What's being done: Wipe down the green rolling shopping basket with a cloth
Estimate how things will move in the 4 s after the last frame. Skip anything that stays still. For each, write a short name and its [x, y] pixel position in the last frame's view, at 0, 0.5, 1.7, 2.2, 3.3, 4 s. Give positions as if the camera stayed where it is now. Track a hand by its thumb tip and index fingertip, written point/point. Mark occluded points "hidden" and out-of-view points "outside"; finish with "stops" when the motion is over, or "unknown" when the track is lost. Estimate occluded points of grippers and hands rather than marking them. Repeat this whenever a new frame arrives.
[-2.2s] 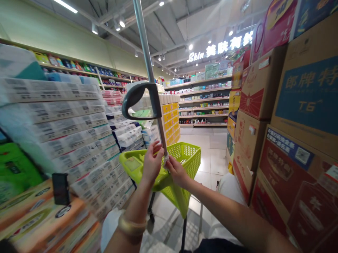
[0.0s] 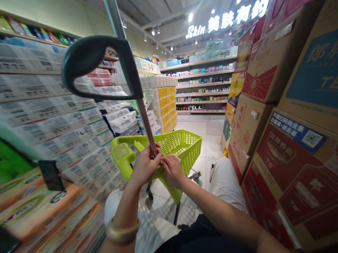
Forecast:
small white cloth: [162, 161] [161, 164] [159, 167] [163, 164] [171, 161] [162, 163]
left hand: [163, 154]/[160, 148] [162, 156]/[159, 151] [158, 158]/[155, 153] [155, 158]/[153, 155] [147, 159]/[144, 155] [162, 169]/[163, 157]
right hand: [162, 161]/[158, 162] [164, 162]/[158, 165] [160, 165]/[155, 167] [165, 163]/[161, 166] [172, 160]/[170, 162] [159, 168]/[156, 167]

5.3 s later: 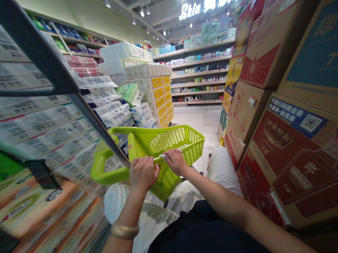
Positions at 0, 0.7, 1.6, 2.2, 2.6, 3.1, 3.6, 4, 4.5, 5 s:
small white cloth: [163, 156] [167, 155] [164, 159] [160, 159] [180, 151] [164, 157] [156, 160] [181, 151] [167, 154] [173, 152]
left hand: [156, 164]/[153, 165] [154, 162]/[151, 165] [154, 163]/[152, 165] [152, 163]/[150, 165] [150, 162]/[149, 164] [150, 163]/[149, 165] [153, 161]/[151, 164] [152, 161]/[150, 163] [151, 158]/[149, 161] [148, 156]/[147, 161]
right hand: [165, 157]/[163, 157] [169, 156]/[167, 156] [165, 161]/[162, 158] [161, 161]/[158, 160] [174, 155]/[171, 154] [168, 160]/[163, 157] [157, 163]/[154, 160] [177, 156]/[173, 154] [161, 161]/[157, 157] [166, 157]/[162, 154]

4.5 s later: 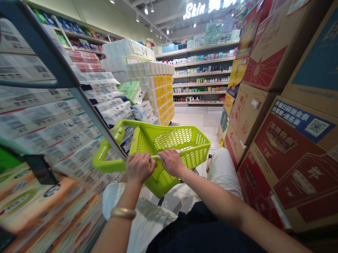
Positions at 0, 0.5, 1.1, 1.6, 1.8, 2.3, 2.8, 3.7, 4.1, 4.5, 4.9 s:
green rolling shopping basket: [162, 153] [161, 151] [160, 151] [158, 149] [157, 149] [155, 150] [154, 150] stops
small white cloth: [168, 154] [173, 152] [187, 151] [186, 153] [189, 153] [187, 154] [173, 155] [185, 155] [173, 156] [187, 157] [169, 159]
left hand: [151, 157]/[149, 160] [149, 155]/[147, 160] [144, 154]/[144, 157] [162, 165]/[165, 153] [162, 164]/[164, 154] [157, 164]/[159, 155] [156, 164]/[159, 156] [155, 164]/[157, 156] [155, 164]/[156, 157] [156, 165]/[157, 158] [156, 167]/[157, 159]
right hand: [162, 160]/[158, 156] [166, 157]/[163, 154] [178, 156]/[174, 153] [180, 158]/[175, 153] [183, 157]/[179, 153] [181, 160]/[175, 154] [166, 160]/[162, 156] [179, 160]/[174, 155] [165, 162]/[161, 157] [181, 162]/[175, 156] [161, 165]/[158, 159]

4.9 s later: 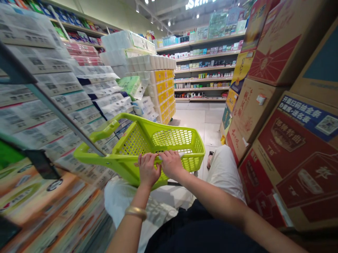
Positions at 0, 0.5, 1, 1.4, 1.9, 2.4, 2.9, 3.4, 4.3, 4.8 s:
small white cloth: [170, 155] [189, 156] [176, 156] [181, 155] [188, 155] [178, 155] [174, 155] [188, 154] [184, 153] [194, 156]
right hand: [161, 161]/[158, 156] [182, 159]/[178, 155] [170, 162]/[166, 156] [172, 161]/[169, 157] [182, 160]/[178, 155] [172, 163]/[167, 156] [164, 161]/[162, 157] [178, 159]/[175, 156] [176, 160]/[171, 155] [196, 157]/[191, 153]

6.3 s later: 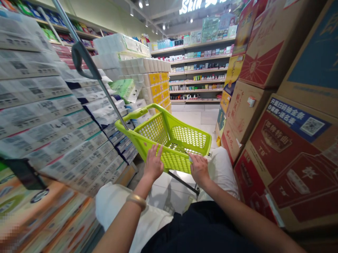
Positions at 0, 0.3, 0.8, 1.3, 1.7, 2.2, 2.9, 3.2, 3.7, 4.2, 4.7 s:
green rolling shopping basket: [166, 142] [169, 140] [166, 142] [164, 144] [161, 144] [161, 144] [161, 141] [159, 138] [158, 139] [155, 142] [157, 146]
small white cloth: [191, 160] [186, 161] [185, 160] [168, 170] [186, 158] [183, 159] [181, 157] [172, 163] [175, 161] [163, 171] [168, 172]
left hand: [160, 161]/[162, 145] [171, 168]/[173, 153] [165, 175]/[162, 156] [164, 175]/[162, 163] [163, 174]/[161, 163] [163, 173]/[160, 165] [160, 171]/[157, 164] [159, 171]/[157, 164] [159, 172]/[156, 165] [156, 179]/[152, 170] [156, 183]/[153, 174]
right hand: [194, 163]/[188, 154] [178, 167]/[174, 155] [187, 165]/[179, 159] [169, 174]/[165, 170] [179, 165]/[176, 164] [178, 166]/[174, 164] [176, 165]/[171, 162] [165, 170]/[162, 167] [175, 166]/[169, 163] [159, 178]/[153, 174] [164, 179]/[159, 176]

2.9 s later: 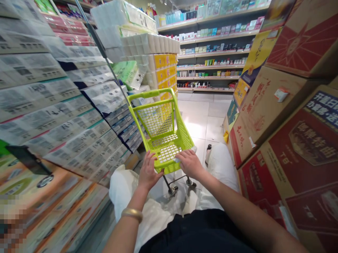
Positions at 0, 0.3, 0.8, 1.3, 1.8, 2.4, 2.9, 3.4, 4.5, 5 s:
small white cloth: [185, 155] [174, 160] [178, 157] [164, 167] [170, 169] [174, 168] [184, 167] [169, 168] [192, 162] [186, 165]
left hand: [161, 167]/[158, 160] [161, 167]/[158, 159] [161, 168]/[158, 160] [156, 174]/[153, 165] [157, 179]/[154, 170] [160, 178]/[158, 169] [165, 179]/[163, 169] [159, 175]/[161, 166] [164, 178]/[162, 167] [164, 177]/[162, 167]
right hand: [179, 162]/[174, 159] [167, 166]/[164, 164] [177, 163]/[171, 160] [160, 175]/[154, 170] [165, 176]/[160, 173] [171, 176]/[164, 172] [181, 174]/[173, 171] [160, 177]/[157, 174] [186, 168]/[181, 166] [183, 170]/[177, 166]

